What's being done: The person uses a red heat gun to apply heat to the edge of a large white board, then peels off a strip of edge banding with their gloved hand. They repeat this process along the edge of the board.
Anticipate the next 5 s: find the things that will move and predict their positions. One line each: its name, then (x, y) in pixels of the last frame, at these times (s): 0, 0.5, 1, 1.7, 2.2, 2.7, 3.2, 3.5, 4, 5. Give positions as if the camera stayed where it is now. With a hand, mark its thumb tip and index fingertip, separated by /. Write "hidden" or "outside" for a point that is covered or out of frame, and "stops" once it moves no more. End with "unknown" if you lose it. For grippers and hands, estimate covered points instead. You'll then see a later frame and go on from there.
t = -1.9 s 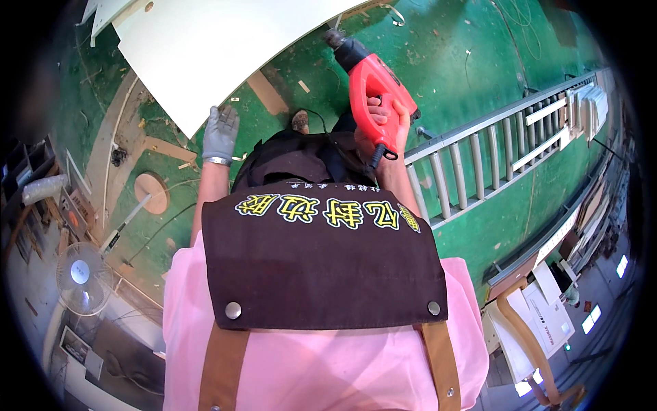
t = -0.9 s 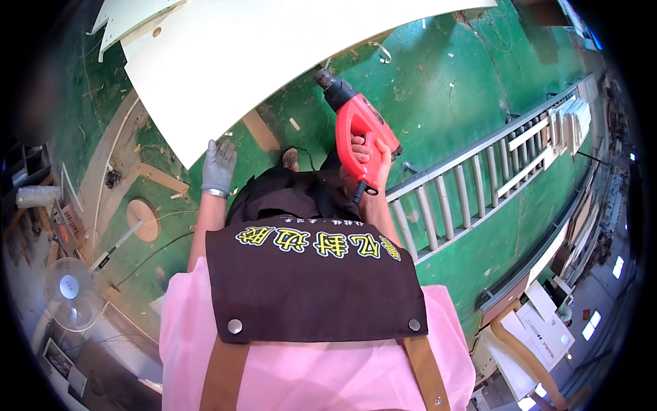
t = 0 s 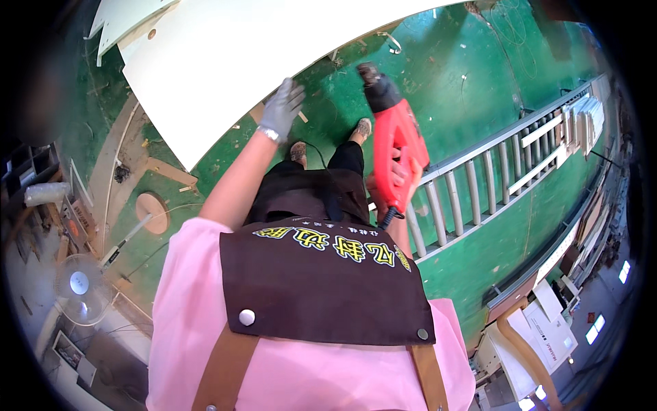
red heat gun: (398, 134) (433, 151) (428, 150) (430, 155) (428, 157) (427, 159) (427, 164) (427, 162) (401, 148) (354, 131)
white edge banding strip: hidden hidden hidden hidden hidden hidden (296, 66) (292, 67) (295, 81) (224, 189)
left hand: (284, 81)/(294, 83) (303, 68)/(310, 69) (305, 67)/(309, 67) (309, 67)/(311, 66) (307, 68)/(309, 67) (307, 60)/(309, 66) (307, 64)/(310, 64) (306, 69)/(310, 69) (303, 91)/(298, 95) (183, 162)/(190, 155)
right hand: (418, 160)/(401, 154) (449, 179)/(437, 173) (444, 179)/(430, 174) (445, 185)/(432, 179) (443, 185)/(430, 180) (442, 190)/(428, 185) (440, 195)/(426, 188) (438, 195)/(424, 188) (415, 183)/(397, 181) (374, 153)/(358, 152)

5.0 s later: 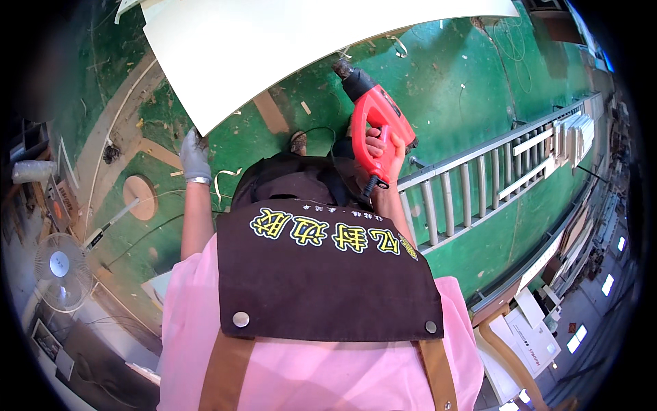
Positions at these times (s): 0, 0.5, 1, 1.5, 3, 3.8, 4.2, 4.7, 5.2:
red heat gun: (379, 113) (380, 112) (373, 109) (368, 117) (313, 142) (273, 158) (278, 159) (291, 152) (336, 131)
left hand: (190, 132)/(197, 127) (191, 136)/(198, 129) (190, 180)/(194, 171) (178, 177)/(182, 170) (171, 176)/(176, 167) (168, 189)/(173, 182) (166, 186)/(172, 179) (169, 179)/(174, 171) (168, 173)/(174, 165)
right hand: (396, 135)/(380, 133) (396, 133)/(382, 132) (397, 130)/(382, 130) (389, 137)/(375, 134) (337, 161)/(321, 163) (301, 171)/(287, 177) (305, 173)/(290, 177) (318, 170)/(303, 172) (358, 151)/(343, 149)

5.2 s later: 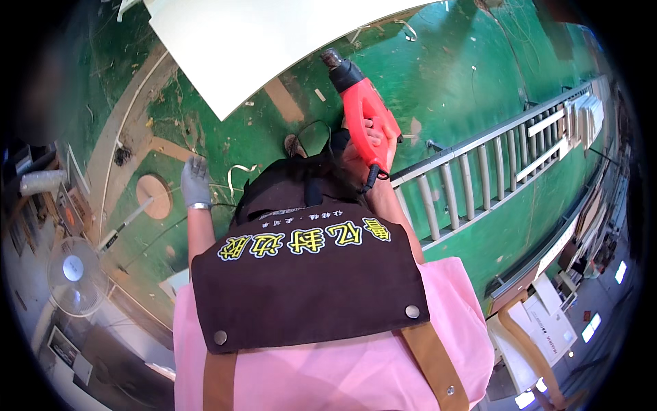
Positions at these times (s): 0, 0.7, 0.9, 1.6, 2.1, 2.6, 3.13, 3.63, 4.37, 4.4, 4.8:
red heat gun: (365, 106) (385, 93) (390, 91) (380, 95) (377, 98) (360, 108) (334, 121) (307, 134) (329, 121) (334, 120) (388, 92)
right hand: (389, 126)/(374, 124) (408, 116)/(395, 112) (411, 113)/(398, 107) (404, 116)/(390, 112) (399, 118)/(385, 114) (384, 129)/(370, 128) (362, 141)/(346, 143) (335, 149)/(319, 154) (358, 141)/(343, 142) (363, 139)/(348, 140) (410, 114)/(395, 108)

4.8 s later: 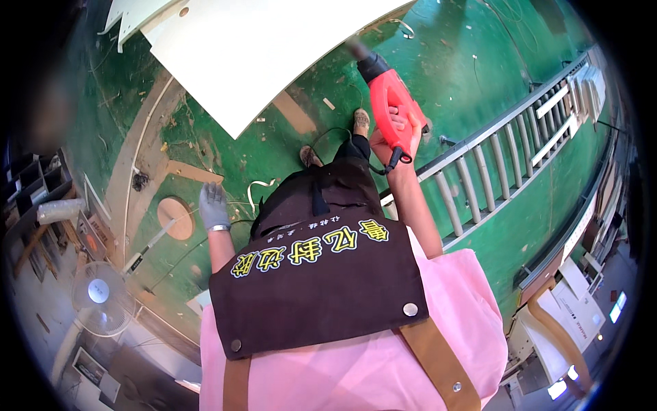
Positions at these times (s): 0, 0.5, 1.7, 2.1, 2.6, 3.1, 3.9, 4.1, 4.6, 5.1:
red heat gun: (390, 95) (374, 104) (340, 124) (400, 85) (321, 150) (218, 190) (79, 164) (86, 77) outside (131, 7)
left hand: (202, 190)/(206, 182) (204, 191)/(208, 182) (207, 192)/(211, 184) (224, 176)/(229, 170) (292, 163)/(309, 163) (218, 216)/(230, 212) (74, 184)/(75, 186) (76, 92)/(78, 93) outside/(160, 2) outside
right hand: (414, 114)/(399, 110) (396, 124)/(381, 122) (371, 139)/(355, 142) (422, 105)/(407, 100) (347, 158)/(334, 167) (230, 202)/(225, 213) (381, 75)/(375, 75) (389, 65)/(384, 64) (396, 91)/(393, 90) (366, 51)/(377, 40)

